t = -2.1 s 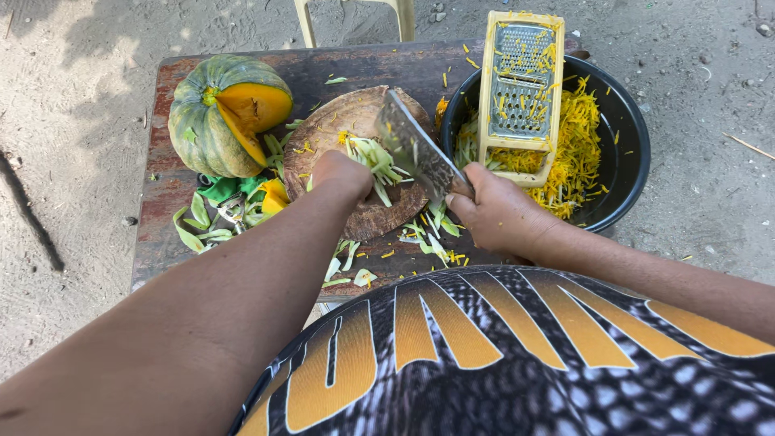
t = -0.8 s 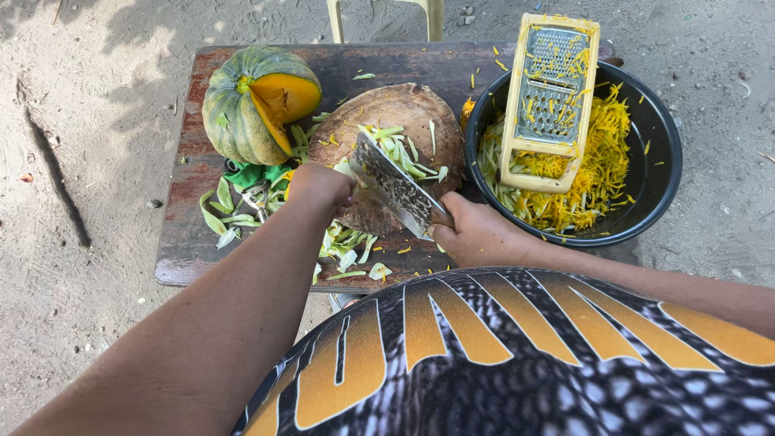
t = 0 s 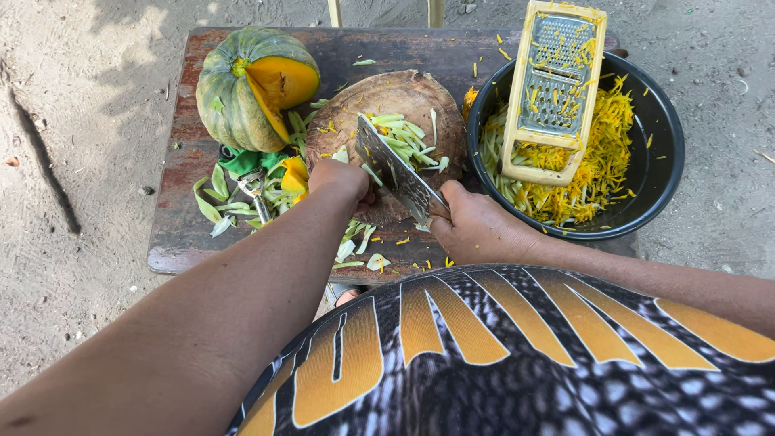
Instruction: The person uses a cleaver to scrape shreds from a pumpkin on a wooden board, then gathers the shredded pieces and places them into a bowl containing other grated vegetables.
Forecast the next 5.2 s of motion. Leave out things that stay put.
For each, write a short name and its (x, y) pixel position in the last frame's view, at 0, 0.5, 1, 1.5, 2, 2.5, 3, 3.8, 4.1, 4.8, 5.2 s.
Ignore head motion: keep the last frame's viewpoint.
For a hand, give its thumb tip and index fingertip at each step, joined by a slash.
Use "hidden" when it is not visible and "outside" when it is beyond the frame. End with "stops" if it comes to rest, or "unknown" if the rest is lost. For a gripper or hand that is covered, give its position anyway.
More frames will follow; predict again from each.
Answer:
mottled steel cleaver: (400, 174) (402, 183) (390, 175) (453, 138) (452, 141) (414, 165) (412, 162) (406, 171) (400, 161) (400, 163) (390, 163)
bunch of pale green vegetable strips: (402, 143) (399, 143) (400, 144) (401, 151) (394, 156) (414, 143) (418, 144) (409, 145) (411, 148) (411, 146) (404, 144)
left hand: (364, 179)/(366, 183) (364, 175)/(367, 185) (360, 182)/(368, 193) (374, 119)/(384, 107) (373, 122)/(362, 120) (375, 171)/(373, 175) (370, 170)/(369, 175) (369, 168)/(373, 167) (368, 171)/(371, 178) stops
right hand: (435, 221)/(452, 211) (447, 225)/(459, 210) (433, 222)/(447, 212) (473, 191)/(481, 197) (477, 200)/(488, 208) (446, 212)/(457, 213) (442, 210)/(458, 203) (443, 225)/(461, 213) (431, 214)/(448, 205) (429, 214)/(448, 204) (426, 221)/(445, 210)

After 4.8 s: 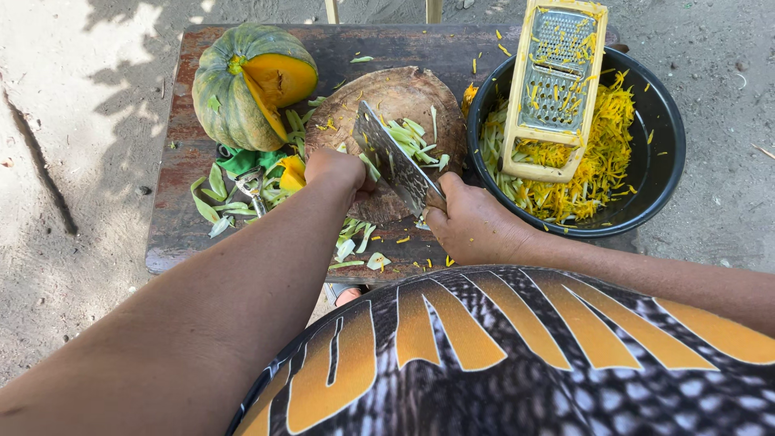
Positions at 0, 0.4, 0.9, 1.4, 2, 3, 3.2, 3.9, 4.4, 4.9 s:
mottled steel cleaver: (398, 161) (388, 161) (456, 123) (430, 151) (518, 136) (752, 136) (728, 119) (491, 147) (466, 156) (444, 172)
yellow-framed metal grater: (555, 87) (555, 87) (555, 87) (555, 87) (555, 87) (583, 92) (546, 108) (319, 127) (317, 113) (317, 113)
bunch of pale green vegetable strips: (409, 143) (403, 141) (402, 148) (401, 145) (486, 129) (547, 158) stops
left hand: (369, 170)/(366, 176) (366, 170)/(364, 176) (390, 162)/(380, 172) (409, 157)/(393, 148) (496, 144)/(471, 134) (564, 128)/(563, 127) (525, 132)/(529, 135) (283, 153)/(290, 160) (427, 205)/(387, 179) (391, 155)/(381, 153)
right hand: (428, 212)/(447, 202) (425, 219)/(445, 208) (468, 169)/(486, 167) (444, 199)/(458, 211) (549, 200)/(571, 221) (748, 202)/(754, 221) (728, 187)/(726, 207) (500, 194)/(511, 203) (475, 203)/(491, 215) (462, 217)/(475, 230)

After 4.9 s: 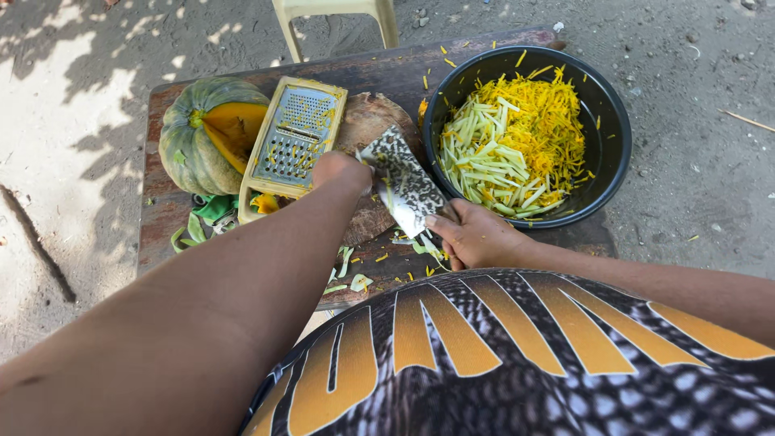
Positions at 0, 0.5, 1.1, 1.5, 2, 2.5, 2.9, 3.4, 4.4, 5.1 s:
mottled steel cleaver: (404, 182) (512, 147) (614, 140) (658, 117) (642, 145) (678, 109) (654, 115) (676, 96) (648, 91) (627, 90)
bunch of pale green vegetable strips: (484, 157) (484, 157) (506, 155) (544, 146) (553, 137) (553, 125) (556, 86) (550, 123) hidden hidden
heap of grated pumpkin: (538, 133) (538, 133) (538, 133) (555, 118) (560, 116) (547, 133) (545, 117) (534, 136) (522, 147) (528, 145)
pale green vegetable slice: hidden hidden hidden hidden hidden hidden hidden (535, 115) hidden (519, 116)
left hand: (359, 172)/(350, 172) (458, 139)/(460, 128) (497, 118)/(478, 129) (542, 97)/(527, 109) (539, 107)/(527, 137) (528, 90)/(515, 108) (574, 184)/(532, 107) (532, 117)/(522, 118) (528, 142)/(520, 130) (515, 122)/(495, 119)
right hand: (428, 221)/(443, 231) (534, 187)/(539, 207) (629, 162)/(630, 177) (687, 148)/(699, 166) (665, 159)/(673, 174) (712, 139)/(734, 146) (681, 142)/(696, 154) (700, 127)/(712, 138) (693, 119)/(700, 120) (664, 127)/(676, 118)

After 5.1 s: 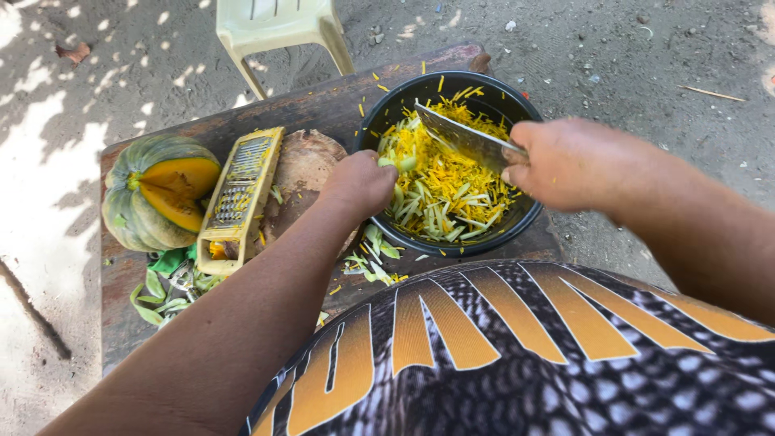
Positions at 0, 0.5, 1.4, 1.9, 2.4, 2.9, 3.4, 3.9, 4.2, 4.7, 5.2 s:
mottled steel cleaver: (467, 140) (419, 178) (359, 203) (282, 251) (269, 258) (271, 250) (255, 254) (260, 244) (252, 240) (264, 243) (257, 247)
pale green vegetable slice: (397, 163) (379, 178) (294, 228) (284, 248) (286, 256) (286, 252) (289, 251) (285, 253) (286, 251) (289, 256) (290, 249)
left hand: (391, 171)/(378, 168) (380, 189)/(374, 211) (271, 242)/(274, 233) (274, 257)/(268, 248) (272, 261)/(264, 260) (274, 255)/(283, 259) (276, 250)/(275, 244) (272, 251)/(273, 247) (273, 251)/(275, 246) (270, 254)/(273, 248) (283, 258)/(281, 262)
right hand: (506, 175)/(522, 162) (463, 210)/(478, 225) (396, 244)/(421, 257) (315, 296)/(338, 284) (307, 299)/(329, 285) (303, 292)/(327, 282) (291, 300)/(313, 287) (295, 292)/(317, 281) (280, 283)/(304, 269) (300, 297)/(321, 283) (296, 292)/(320, 279)

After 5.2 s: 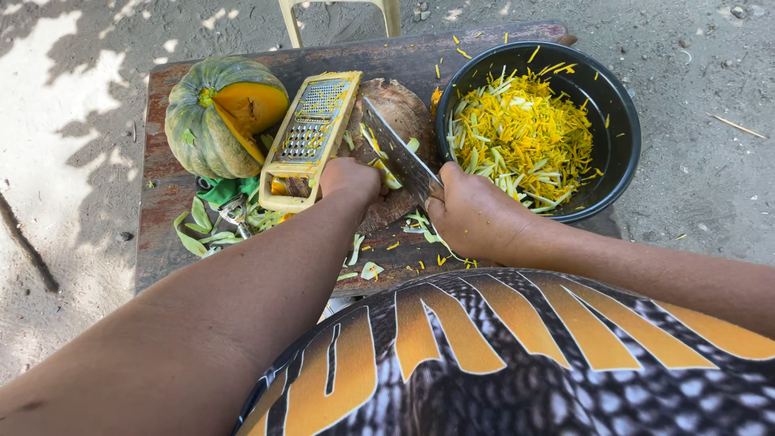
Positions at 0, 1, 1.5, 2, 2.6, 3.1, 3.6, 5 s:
mottled steel cleaver: (401, 151) (395, 153) (389, 162) (423, 145) (423, 154) (410, 151) (412, 151) (396, 151)
left hand: (381, 183)/(376, 187) (376, 178)/(381, 182) (373, 180)/(376, 183) (374, 184)/(369, 188) (380, 173)/(372, 178) (380, 167)/(373, 155) (374, 170)/(365, 173) (371, 174)/(363, 178)
right hand: (436, 201)/(457, 194) (427, 201)/(446, 193) (421, 217)/(442, 204) (447, 199)/(468, 196) (453, 199)/(473, 194) (440, 201)/(459, 196) (445, 201)/(466, 195) (425, 201)/(444, 194)

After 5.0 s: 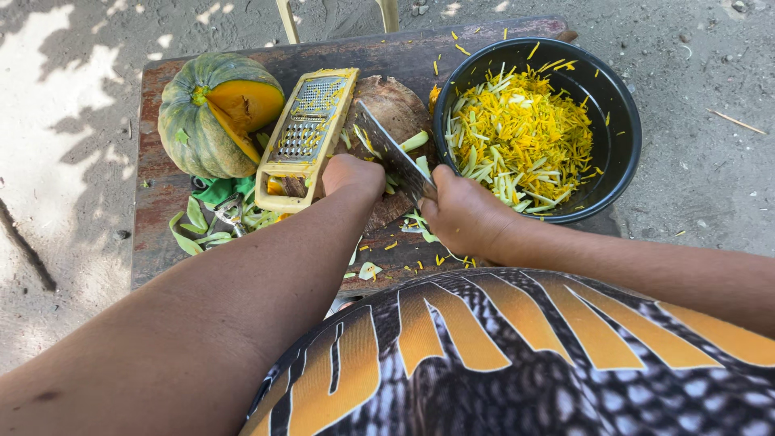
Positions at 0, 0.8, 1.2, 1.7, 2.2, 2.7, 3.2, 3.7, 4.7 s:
mottled steel cleaver: (395, 150) (396, 152) (401, 152) (410, 141) (404, 142) (404, 144) (404, 143) (403, 157) (401, 136)
left hand: (369, 172)/(361, 177) (371, 169)/(364, 176) (369, 171)/(364, 177) (383, 168)/(365, 179) (389, 163)/(373, 178) (379, 181)/(369, 180) (376, 178)/(367, 177) (369, 185)/(363, 183) (383, 180)/(369, 180)
right hand: (424, 201)/(442, 193) (434, 201)/(451, 194) (435, 206)/(453, 197) (437, 192)/(455, 183) (438, 194)/(457, 182) (437, 197)/(455, 188) (433, 194)/(450, 185) (430, 208)/(451, 199) (430, 187)/(448, 182)

